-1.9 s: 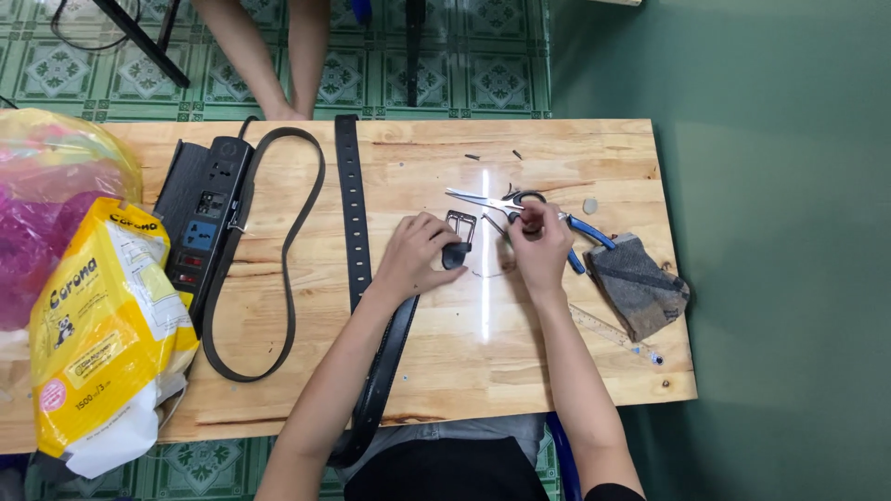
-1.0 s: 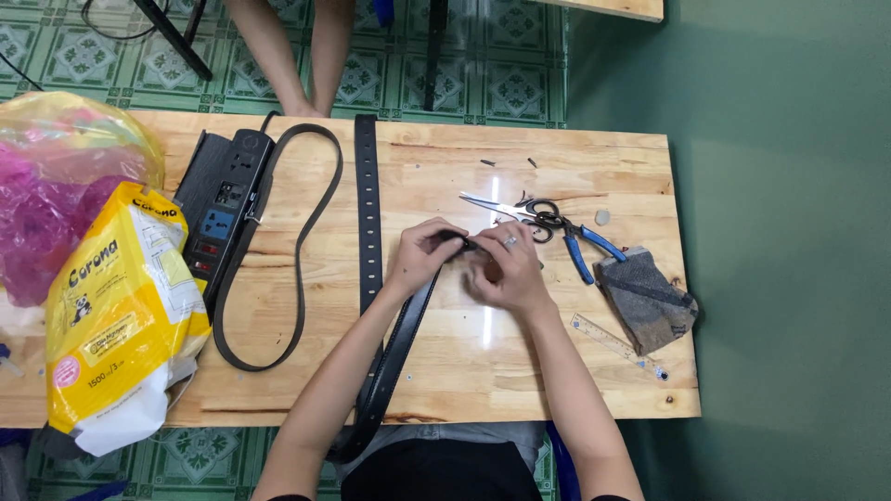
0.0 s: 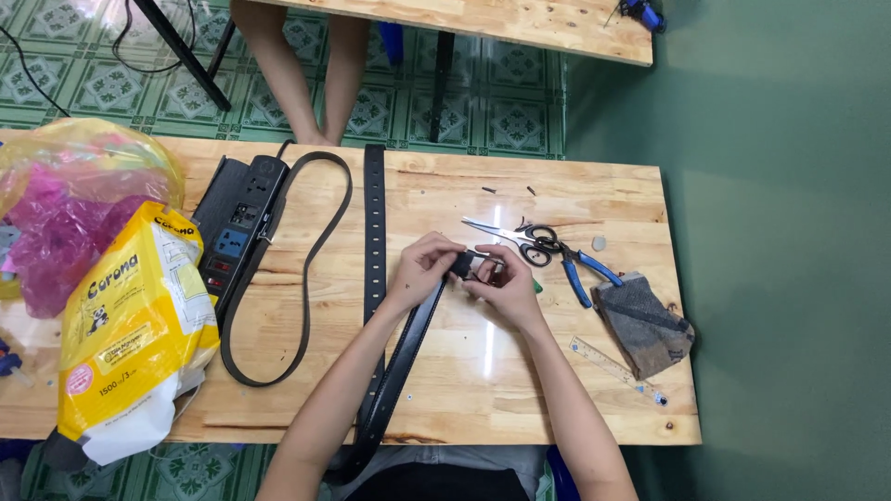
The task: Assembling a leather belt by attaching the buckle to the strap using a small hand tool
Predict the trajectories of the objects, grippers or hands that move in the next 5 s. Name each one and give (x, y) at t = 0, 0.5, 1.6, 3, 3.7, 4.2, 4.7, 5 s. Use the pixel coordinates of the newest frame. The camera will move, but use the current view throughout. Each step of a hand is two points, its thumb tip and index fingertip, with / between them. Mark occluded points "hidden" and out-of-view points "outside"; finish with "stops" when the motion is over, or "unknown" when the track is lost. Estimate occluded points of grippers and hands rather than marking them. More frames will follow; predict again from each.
left hand: (454, 249)/(461, 244) (470, 277)/(470, 253) (469, 278)/(469, 242) (466, 268)/(467, 250) (469, 276)/(470, 246) stops

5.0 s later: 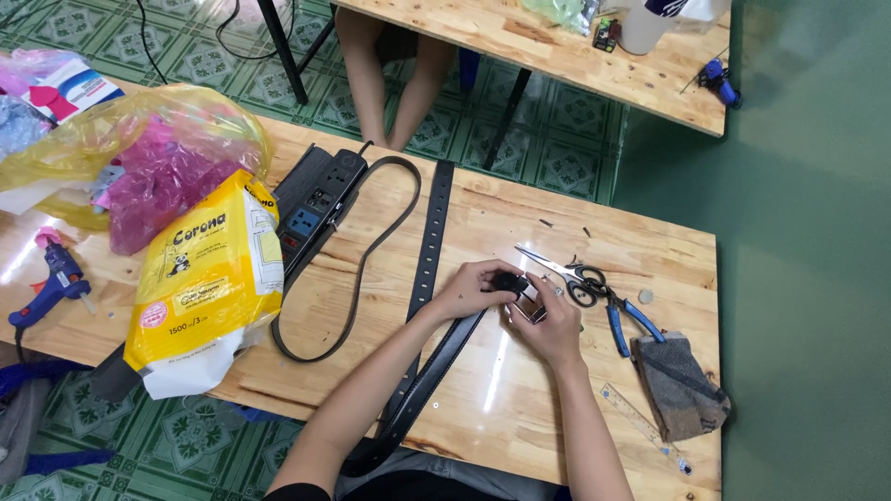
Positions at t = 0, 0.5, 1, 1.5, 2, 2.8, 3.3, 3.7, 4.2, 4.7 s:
metal belt buckle: (530, 305) (522, 303) (526, 301) (520, 303) (535, 296) (544, 293) (537, 298) (528, 303) (523, 295) (512, 280)
black leather buckle tab: (508, 283) (504, 284) (510, 288) (505, 285) (516, 276) (530, 273) (527, 278) (521, 289) (525, 285) (530, 281)
left hand: (516, 299)/(523, 270) (516, 287)/(517, 274) (516, 283)/(518, 271) (517, 278)/(517, 268) (498, 263)/(498, 250) (523, 292)/(528, 261) (524, 292)/(531, 282) (517, 288)/(520, 286) (510, 291)/(507, 291) (500, 279)/(494, 281)
right hand: (507, 303)/(524, 274) (501, 305)/(518, 280) (501, 300)/(518, 275) (496, 299)/(515, 272) (510, 292)/(533, 269) (522, 289)/(543, 269) (524, 297)/(535, 271) (514, 295)/(523, 278) (526, 295)/(524, 272) (514, 291)/(537, 269)

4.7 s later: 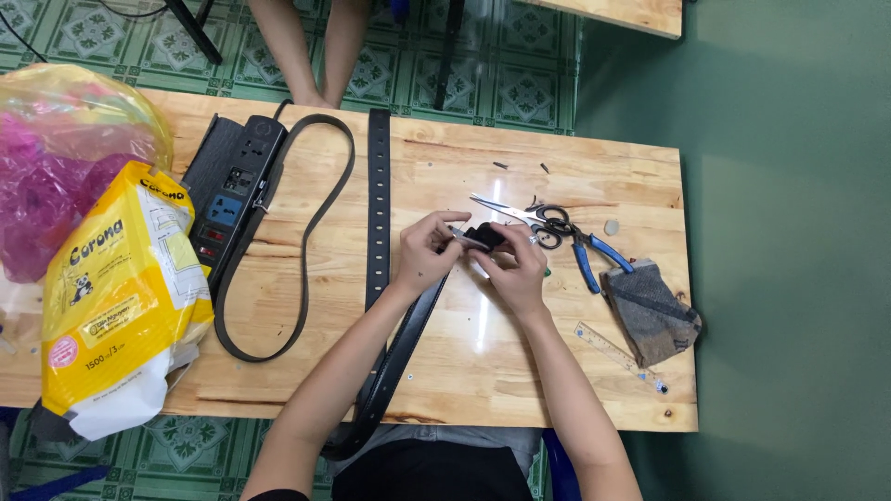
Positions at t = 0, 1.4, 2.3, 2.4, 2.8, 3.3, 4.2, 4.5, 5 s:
metal belt buckle: (466, 238) (428, 203) (429, 207) (430, 207) (428, 204) (426, 198) stops
black leather buckle tab: (486, 235) (499, 220) hidden hidden hidden hidden hidden hidden hidden
black belt keeper loop: (462, 239) (462, 239) (469, 241) (468, 240) (465, 248) (468, 248) (466, 249) (465, 249) (488, 239)
left hand: (454, 238)/(447, 243) (424, 217)/(418, 182) (436, 223)/(423, 188) (436, 224)/(425, 187) (433, 224)/(428, 193) (427, 217)/(433, 205) (433, 214)/(428, 198) (435, 214)/(427, 200) (468, 259)/(446, 238)
right hand: (471, 249)/(492, 221) (487, 243)/(484, 235) (471, 252)/(469, 240) (470, 254)/(467, 244) (475, 252)/(468, 245) (477, 253)/(468, 243) (473, 251)/(467, 244) (474, 253)/(469, 243) (490, 242)/(489, 229)

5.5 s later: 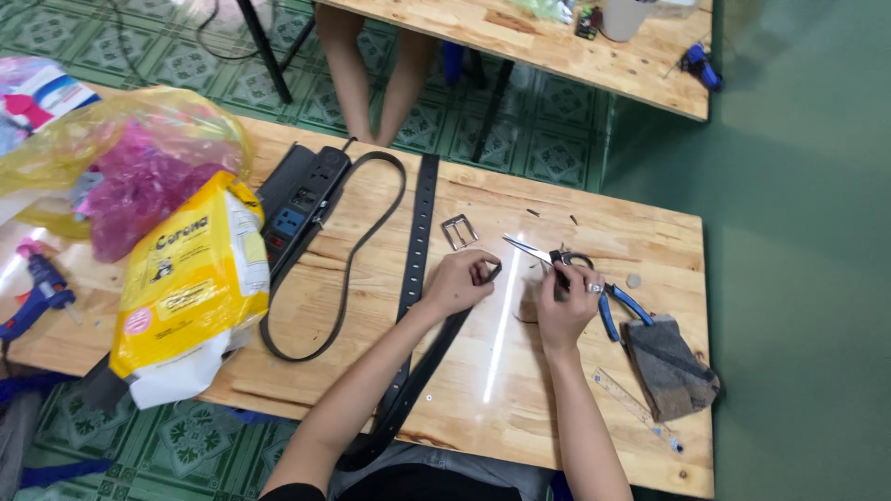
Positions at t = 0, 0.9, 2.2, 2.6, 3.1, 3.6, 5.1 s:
black belt keeper loop: (560, 267) (531, 263) (533, 266) (522, 261) (516, 268) (510, 274) (508, 284)
left hand: (489, 287)/(497, 264) (504, 273)/(504, 258) (506, 284)/(510, 271) (508, 278)/(510, 266) (510, 289)/(508, 277) (509, 289)/(508, 274) (506, 295)/(503, 281)
right hand: (555, 268)/(555, 265) (527, 271)/(538, 266) (523, 268)/(534, 259) (517, 272)/(524, 270) (512, 277)/(520, 268) (519, 278)/(518, 272) (543, 274)/(544, 268)

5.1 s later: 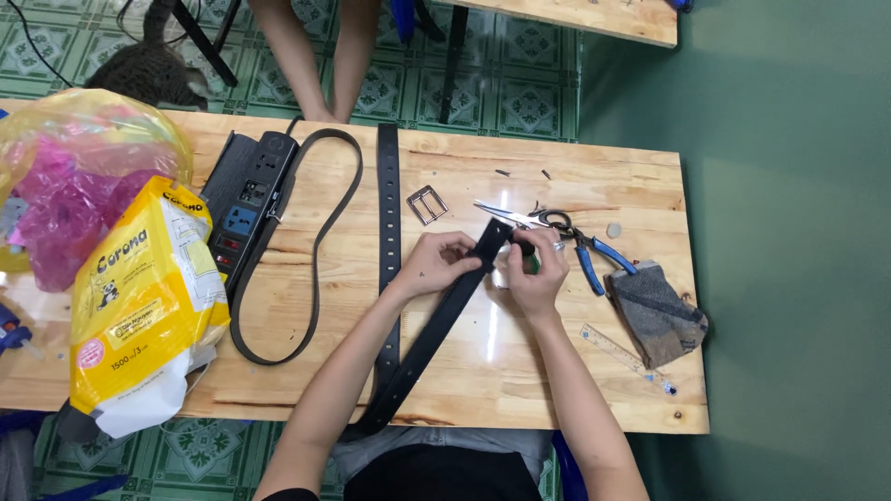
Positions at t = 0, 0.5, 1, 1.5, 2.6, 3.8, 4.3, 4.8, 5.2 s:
metal belt buckle: (426, 206) (426, 206) (426, 206) (426, 206) (430, 207) (452, 215) (455, 221) stops
black leather buckle tab: (529, 262) (529, 262) (527, 248) (525, 238) (527, 237) (491, 246) (502, 244) (507, 247) (553, 229)
black belt keeper loop: (483, 255) (464, 234) (471, 226) (465, 221) (479, 246) stops
left hand: (484, 265)/(479, 251) (468, 234)/(465, 221) (465, 233)/(463, 217) (461, 226)/(461, 213) (440, 230)/(421, 192) (452, 227)/(457, 219) (465, 240)/(459, 210) stops
right hand: (516, 240)/(516, 233) (463, 277)/(460, 273) (473, 261)/(477, 255) (518, 246)/(528, 220) (528, 232)/(523, 229) (506, 238)/(504, 233) (516, 241)/(510, 245) (518, 240)/(516, 244) (546, 234)/(546, 234)

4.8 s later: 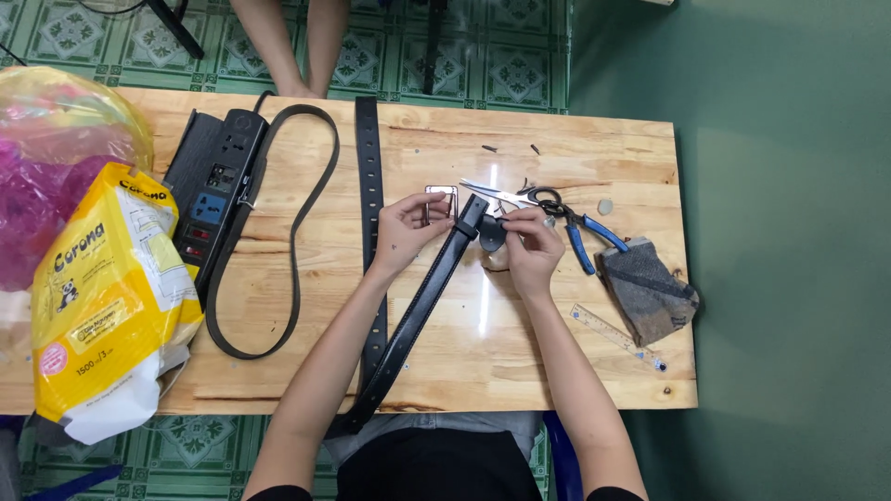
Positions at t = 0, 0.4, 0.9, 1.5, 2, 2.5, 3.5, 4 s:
metal belt buckle: (440, 203) (440, 203) (442, 207) (448, 213) stops
black leather buckle tab: (491, 234) (540, 212) (546, 213) (495, 230) (472, 227) (460, 229) (496, 224) (477, 230)
left hand: (454, 226)/(443, 194) (454, 224)/(445, 194) (455, 225)/(447, 195) (461, 235)/(458, 207) (463, 241)/(465, 216) (463, 239)/(466, 212) (465, 241)/(463, 207) (464, 236)/(458, 201)
right hand: (505, 222)/(503, 226) (535, 214)/(534, 214) (528, 215)/(523, 212) (502, 219)/(505, 211) (485, 232)/(483, 225) (475, 234)/(475, 228) (512, 219)/(512, 218) (487, 227)/(490, 228)

